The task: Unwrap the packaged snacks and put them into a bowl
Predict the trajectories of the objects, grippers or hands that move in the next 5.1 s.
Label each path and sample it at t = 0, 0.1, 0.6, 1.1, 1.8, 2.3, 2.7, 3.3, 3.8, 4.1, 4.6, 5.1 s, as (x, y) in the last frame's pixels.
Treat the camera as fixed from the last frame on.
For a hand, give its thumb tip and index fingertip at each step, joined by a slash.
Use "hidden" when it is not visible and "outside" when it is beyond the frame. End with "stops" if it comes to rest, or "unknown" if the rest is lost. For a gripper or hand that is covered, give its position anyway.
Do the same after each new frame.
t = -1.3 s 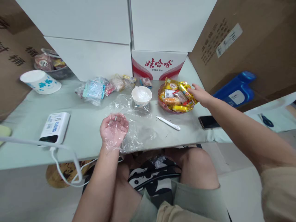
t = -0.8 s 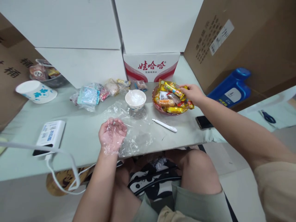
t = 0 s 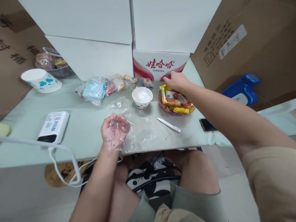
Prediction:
clear plastic wrap sheet: (127, 126) (125, 125) (127, 128) (130, 134) (149, 137) (148, 133) (145, 124) (145, 127) (145, 129) (145, 136) stops
left hand: (113, 115)/(111, 120) (112, 115)/(110, 120) (114, 115)/(114, 121) (108, 117)/(114, 132) (130, 121)/(131, 126) (127, 124)/(129, 126) (121, 121)/(126, 121) (122, 122)/(117, 117) (117, 125)/(114, 127) (121, 120)/(115, 122) (125, 123)/(125, 124) (127, 120)/(125, 124)

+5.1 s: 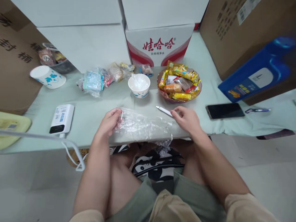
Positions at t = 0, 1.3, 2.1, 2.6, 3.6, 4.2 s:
clear plastic wrap sheet: (144, 125) (145, 125) (144, 118) (146, 120) (150, 123) (147, 122)
left hand: (123, 110)/(122, 114) (143, 117)/(144, 115) (137, 116)/(136, 114) (135, 115)/(139, 114) (143, 119)/(143, 115) (134, 119)/(135, 119)
right hand: (168, 114)/(170, 115) (151, 119)/(150, 115) (154, 117)/(153, 107) (161, 122)/(158, 111) (154, 118)/(156, 117) (162, 115)/(159, 117)

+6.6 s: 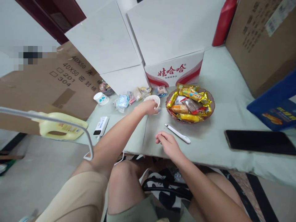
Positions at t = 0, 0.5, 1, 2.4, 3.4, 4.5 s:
light blue square snack packet: (122, 101) (122, 101) (122, 101) (141, 75) (159, 128) (160, 128)
clear plastic wrap sheet: (122, 100) (122, 100) (122, 100) (146, 71) (159, 126) (161, 126)
right hand: (158, 136)/(155, 140) (157, 136)/(154, 139) (153, 137)/(152, 141) (155, 135)/(154, 139) (156, 135)/(157, 122) (160, 132)/(156, 129)

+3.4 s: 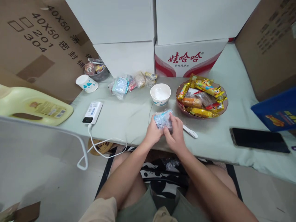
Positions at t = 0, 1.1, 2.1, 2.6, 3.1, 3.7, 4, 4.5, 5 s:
white utility knife: (189, 131) (189, 131) (189, 131) (189, 131) (189, 131) (181, 126) (178, 123) (165, 126) (179, 122)
light blue square snack packet: (163, 120) (165, 121) (158, 115) (171, 117) (167, 115) (154, 112) (148, 112) (151, 109) (167, 128)
clear plastic wrap sheet: (163, 118) (165, 119) (157, 113) (169, 116) (166, 114) (154, 111) (149, 111) (151, 108) (166, 128)
left hand: (171, 128)/(162, 116) (171, 130)/(165, 114) (164, 115)/(158, 113) (175, 126)/(171, 118) (173, 126)/(172, 121) (157, 117)/(145, 106) (151, 117)/(140, 108) (152, 116)/(141, 109) (163, 123)/(159, 122)
right hand: (165, 127)/(168, 113) (171, 125)/(167, 121) (176, 127)/(176, 117) (170, 123)/(176, 119) (175, 120)/(174, 118) (178, 126)/(178, 120) (179, 128)/(175, 128) (168, 133)/(164, 134) (183, 127)/(182, 125)

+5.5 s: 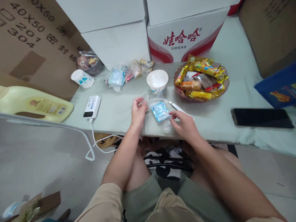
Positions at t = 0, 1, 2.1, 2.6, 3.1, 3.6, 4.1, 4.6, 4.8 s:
light blue square snack packet: (160, 112) (167, 106) (191, 74) (193, 74) stops
clear plastic wrap sheet: (160, 115) (161, 111) (135, 98) (133, 95) (158, 121) (166, 121) (166, 112) (164, 114) (159, 118)
left hand: (147, 102)/(142, 101) (150, 106)/(158, 104) (124, 99)/(125, 100) (120, 100)/(123, 103) (147, 105)/(147, 105) (146, 109)/(145, 108) (144, 103)/(140, 102) (143, 106)/(140, 101) (142, 114)/(138, 102)
right hand: (172, 119)/(168, 115) (168, 108)/(165, 106) (191, 75)/(196, 65) (171, 84)/(173, 82) (173, 107)/(174, 110) (187, 107)/(185, 112) (194, 104)/(192, 107) (184, 111)/(191, 101) (183, 116)/(189, 102)

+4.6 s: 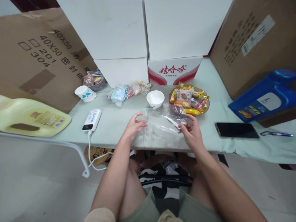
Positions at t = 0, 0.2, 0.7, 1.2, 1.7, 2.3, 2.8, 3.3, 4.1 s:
clear plastic wrap sheet: (163, 126) (159, 130) (157, 132) (153, 135) (156, 133) (153, 131) (156, 133) (158, 137) (162, 142)
left hand: (145, 120)/(142, 115) (145, 127)/(140, 116) (143, 122)/(139, 119) (140, 122)/(139, 122) (142, 122)/(139, 115) (129, 119)/(130, 117) (139, 133)/(139, 125) (140, 135)/(135, 133) (151, 133)/(152, 121)
right hand: (180, 124)/(184, 116) (179, 128)/(182, 117) (177, 133)/(173, 127) (174, 143)/(167, 135) (175, 134)/(171, 129) (174, 131)/(173, 128) (176, 130)/(175, 123) (182, 129)/(185, 131) (188, 121)/(179, 119)

